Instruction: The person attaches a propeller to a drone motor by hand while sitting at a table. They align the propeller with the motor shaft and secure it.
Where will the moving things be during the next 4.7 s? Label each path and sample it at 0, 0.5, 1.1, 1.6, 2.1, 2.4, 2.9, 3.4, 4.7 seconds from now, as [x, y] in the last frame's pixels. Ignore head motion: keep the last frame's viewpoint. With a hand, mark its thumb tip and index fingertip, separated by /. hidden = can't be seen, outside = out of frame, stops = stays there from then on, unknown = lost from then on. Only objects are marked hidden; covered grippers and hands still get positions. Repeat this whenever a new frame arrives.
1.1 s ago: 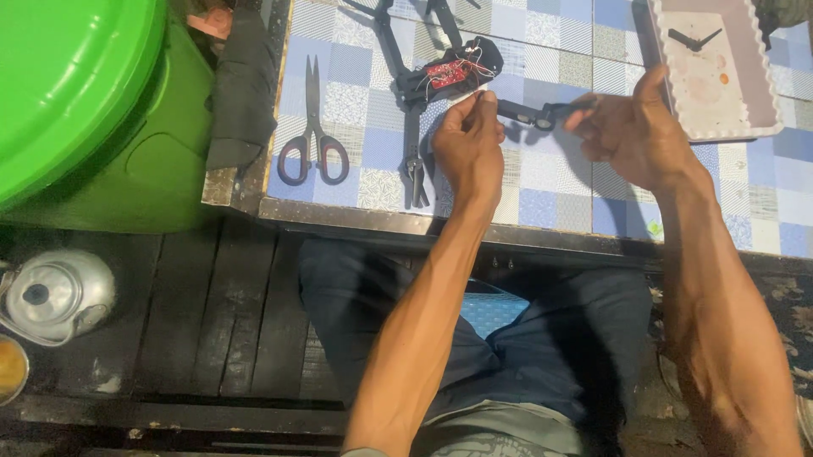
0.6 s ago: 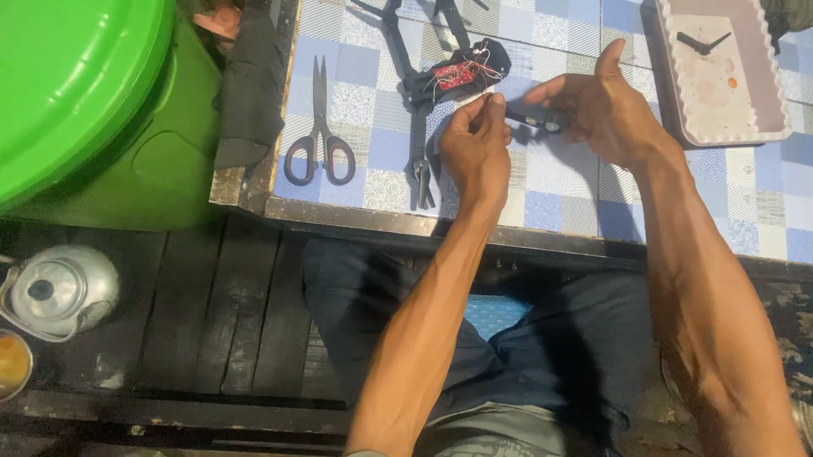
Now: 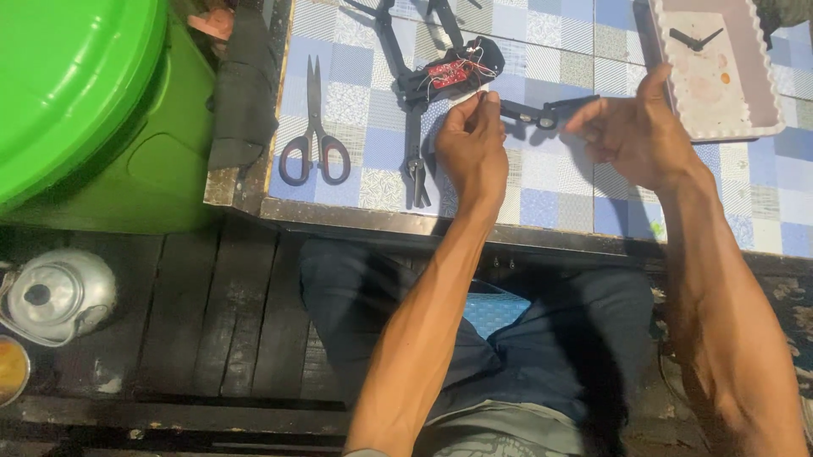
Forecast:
left hand: [493, 94]/[493, 96] [495, 94]/[497, 98] [494, 96]/[494, 98] [494, 96]/[494, 99] [494, 96]/[497, 102] [496, 94]/[496, 100] [495, 95]/[493, 102] [496, 96]/[494, 103] [525, 117]/[502, 106]
right hand: [672, 75]/[580, 129] [648, 33]/[547, 100] [608, 48]/[529, 118] [651, 71]/[596, 137] [626, 33]/[543, 105] [615, 53]/[538, 115] [617, 84]/[551, 132] [605, 87]/[575, 116] [564, 117]/[573, 77]

